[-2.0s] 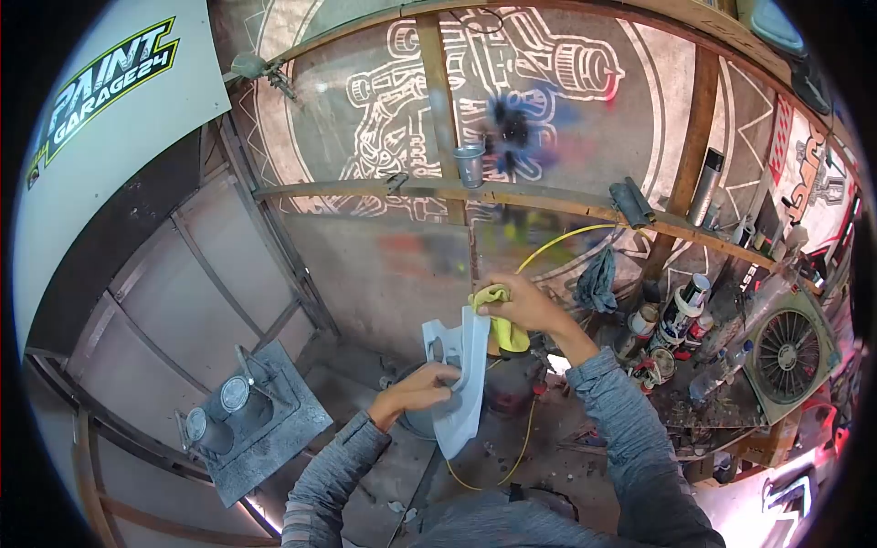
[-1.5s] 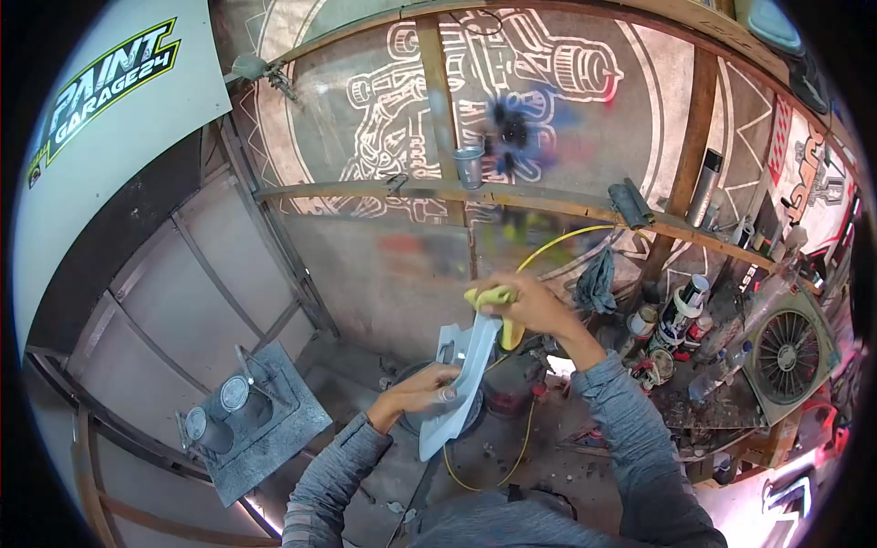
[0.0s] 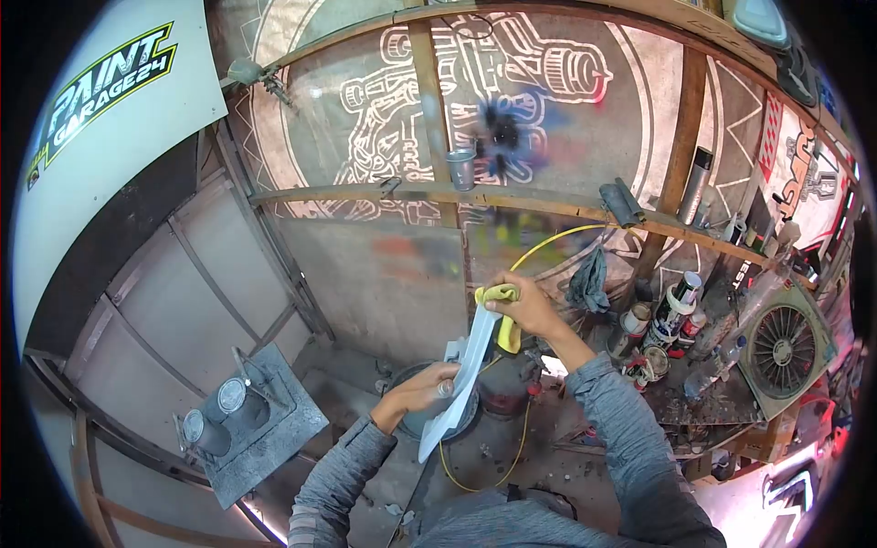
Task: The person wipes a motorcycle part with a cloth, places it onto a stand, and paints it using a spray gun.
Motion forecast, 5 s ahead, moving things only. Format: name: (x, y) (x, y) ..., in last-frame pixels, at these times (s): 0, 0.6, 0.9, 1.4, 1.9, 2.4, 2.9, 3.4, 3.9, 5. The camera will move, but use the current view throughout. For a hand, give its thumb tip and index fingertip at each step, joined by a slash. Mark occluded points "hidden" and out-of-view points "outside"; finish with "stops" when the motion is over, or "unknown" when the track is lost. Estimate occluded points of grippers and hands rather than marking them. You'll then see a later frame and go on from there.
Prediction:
light grey motorcycle fairing panel: (463, 379) (462, 382) (458, 391) (461, 389) (453, 395) (457, 383) (442, 342) (438, 314) (457, 294) (436, 316)
yellow cloth: (503, 312) (503, 317) (505, 324) (506, 308) (508, 331) (457, 345) (464, 370) (478, 368) (493, 350) (463, 341)
left hand: (448, 389)/(466, 391) (447, 396)/(469, 395) (445, 400)/(462, 397) (453, 404)/(468, 401) (467, 419)/(462, 396) (440, 346)/(474, 358) (403, 345)/(439, 331) (399, 323)/(425, 307) (445, 352)/(445, 355) (443, 350)/(440, 334)
right hand: (483, 307)/(485, 296) (484, 310)/(484, 298) (485, 330)/(481, 316) (487, 297)/(491, 289) (492, 327)/(491, 321) (464, 351)/(452, 328) (467, 387)/(460, 365) (478, 369)/(488, 352) (493, 343)/(506, 327) (471, 355)/(469, 337)

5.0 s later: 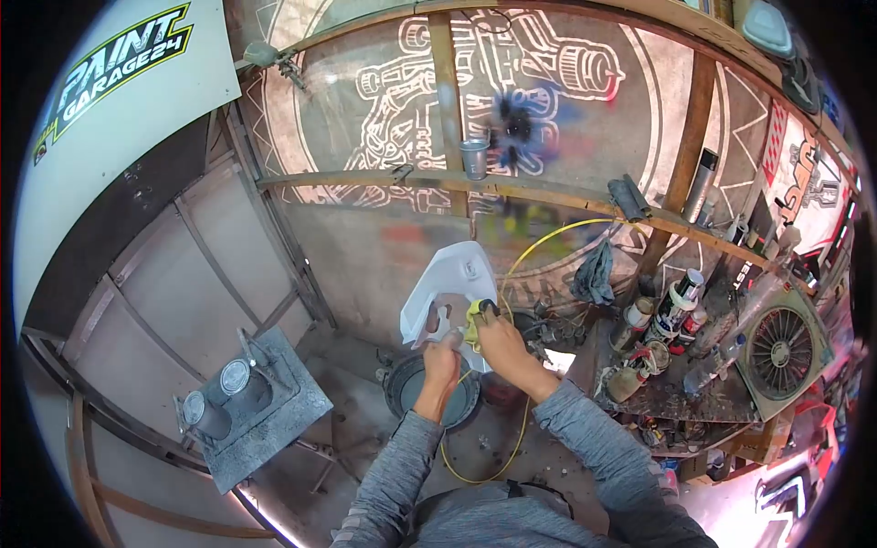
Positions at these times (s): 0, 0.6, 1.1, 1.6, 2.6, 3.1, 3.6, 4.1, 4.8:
light grey motorcycle fairing panel: (449, 297) (438, 280) (437, 267) (417, 275) (370, 303) (367, 333) (378, 339) (373, 331) (378, 332)
yellow cloth: (476, 323) (479, 352) (461, 324) (474, 328) (379, 348) (379, 391) (371, 374) stops
left hand: (456, 331)/(452, 315) (442, 318)/(439, 305) (439, 305)/(439, 287) (424, 310)/(431, 295) (362, 334)/(377, 320) (351, 352)/(372, 335) (348, 374)/(377, 351) (349, 373)/(374, 341) (354, 362)/(364, 346)
right hand: (483, 338)/(481, 319) (492, 360)/(479, 339) (473, 342)/(456, 309) (489, 333)/(480, 302) (386, 350)/(370, 324) (390, 389)/(373, 377) (386, 377)/(363, 357) (380, 378)/(366, 349) (389, 385)/(369, 356)

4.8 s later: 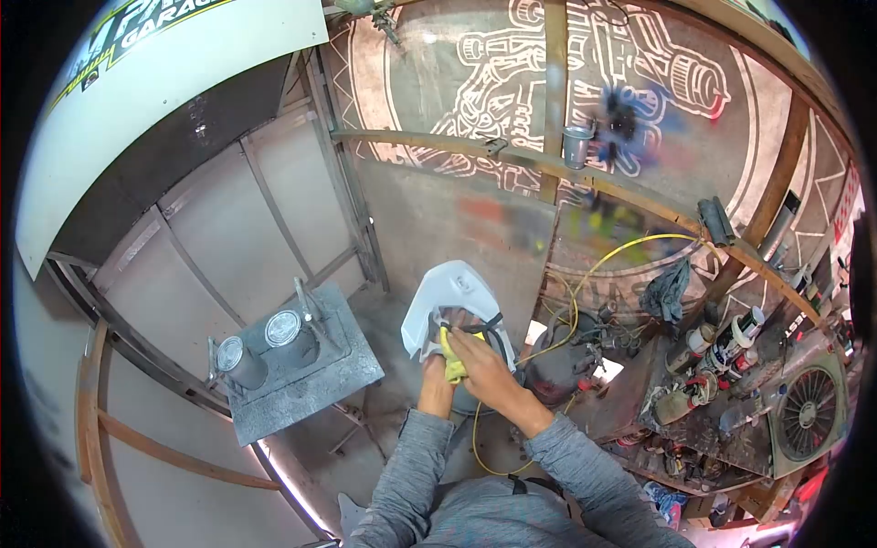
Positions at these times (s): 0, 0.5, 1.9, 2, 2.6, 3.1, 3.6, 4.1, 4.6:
light grey motorcycle fairing panel: (455, 307) (448, 318) (450, 316) (453, 314) (454, 314) (458, 318) (455, 316) (442, 314) (436, 305)
yellow cloth: (451, 356) (452, 364) (442, 380) (446, 374) (448, 364) (452, 363) (498, 370) (480, 367) (482, 390)
left hand: (423, 335)/(437, 319) (450, 377)/(456, 361) (428, 333)/(450, 317) (432, 335)/(452, 320) (464, 371)/(457, 346) (440, 330)/(455, 318) (429, 321)/(447, 310) (423, 315)/(440, 310) (422, 305)/(411, 299)
right hand: (466, 368)/(453, 334) (467, 375)/(448, 343) (464, 390)/(434, 365) (465, 379)/(438, 357) (459, 373)/(443, 343) (466, 371)/(456, 348) (515, 377)/(500, 351) (492, 375)/(481, 347) (494, 395)/(479, 370)

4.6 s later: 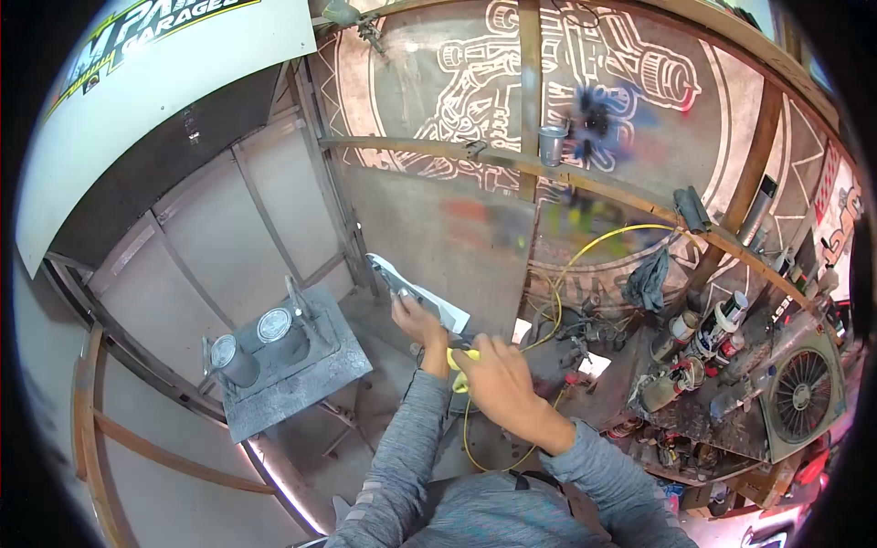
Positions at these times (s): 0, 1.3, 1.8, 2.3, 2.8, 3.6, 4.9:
light grey motorcycle fairing panel: (418, 295) (513, 282) (555, 276) (546, 277) (561, 277) (555, 301) (459, 285)
yellow cloth: (460, 367) (604, 308) (588, 291) (566, 304) (584, 292) (566, 316) (507, 319)
left hand: (405, 294)/(394, 291) (477, 288)/(520, 271) (551, 302)/(562, 272) (545, 320)/(542, 295) (552, 298)/(564, 286) (535, 324)/(554, 316) (440, 302)/(467, 281)
right hand: (472, 372)/(457, 347) (615, 313)/(612, 280) (594, 294)/(588, 273) (571, 305)/(561, 289) (583, 294)/(578, 280) (569, 318)/(564, 303) (505, 305)/(493, 289)

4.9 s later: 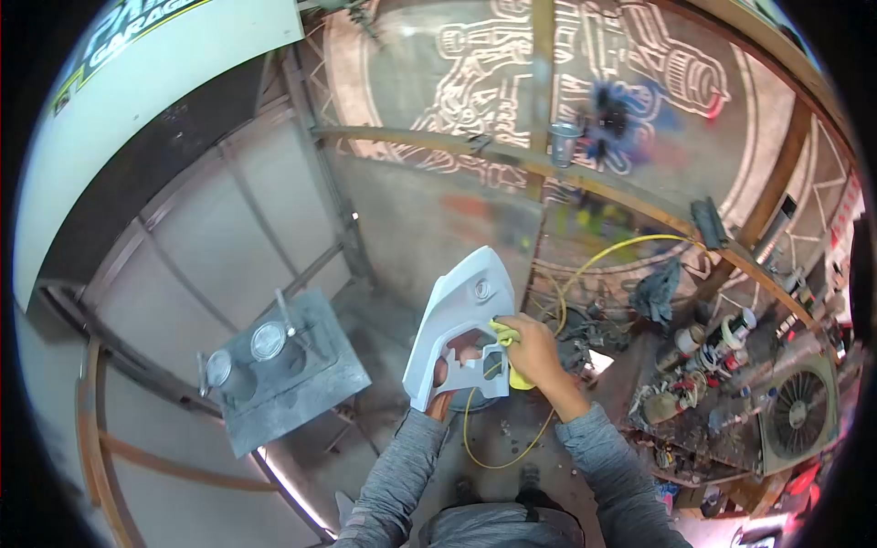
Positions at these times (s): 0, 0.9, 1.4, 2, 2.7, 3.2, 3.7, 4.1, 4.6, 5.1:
light grey motorcycle fairing panel: (462, 325) (314, 426) (312, 459) (310, 480) (267, 478) (214, 502) outside outside outside (181, 521)
yellow cloth: (513, 353) (436, 360) (430, 429) (384, 400) (239, 464) (212, 500) (138, 516) hidden hidden hidden
left hand: (441, 347)/(470, 316) (299, 451)/(303, 416) (313, 491)/(309, 456) (311, 511)/(305, 480) (259, 497)/(259, 473) (201, 514)/(194, 494) unknown
right hand: (511, 339)/(498, 320) (429, 348)/(412, 346) (416, 429)/(394, 430) (383, 391)/(351, 388) (241, 465)/(208, 475) (202, 510)/(189, 526) (126, 517)/(111, 508) unknown

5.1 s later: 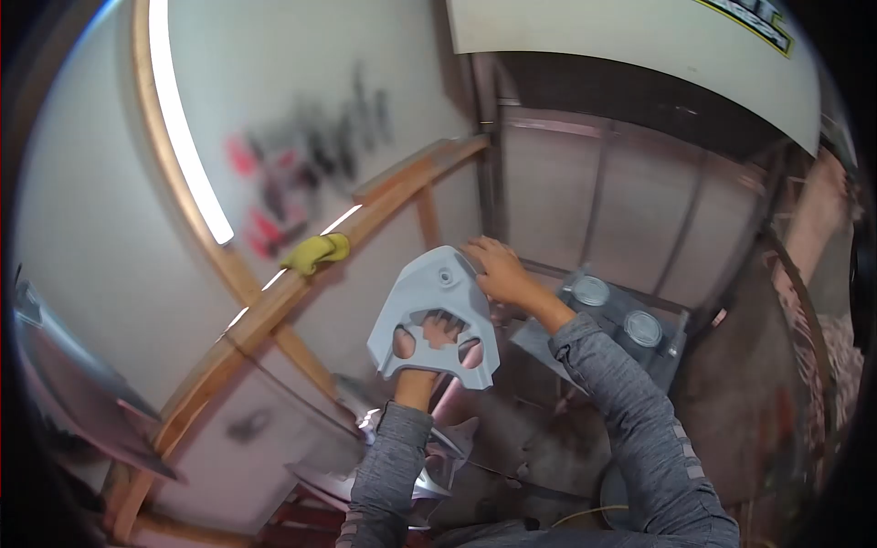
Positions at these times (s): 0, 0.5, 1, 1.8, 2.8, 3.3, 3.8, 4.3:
light grey motorcycle fairing panel: (437, 318) (622, 392) (647, 341) (660, 332) stops
left hand: (393, 314)/(438, 297) (591, 370)/(616, 373) (617, 323)/(636, 329) (646, 293)/(633, 309) (645, 297)/(637, 302) (738, 427)/(733, 427) outside outside
right hand: (484, 277)/(464, 246) (694, 357)/(672, 362) (706, 320)/(693, 326) (711, 331)/(699, 343) (717, 339)/(708, 348) (747, 437)/(740, 440) outside outside

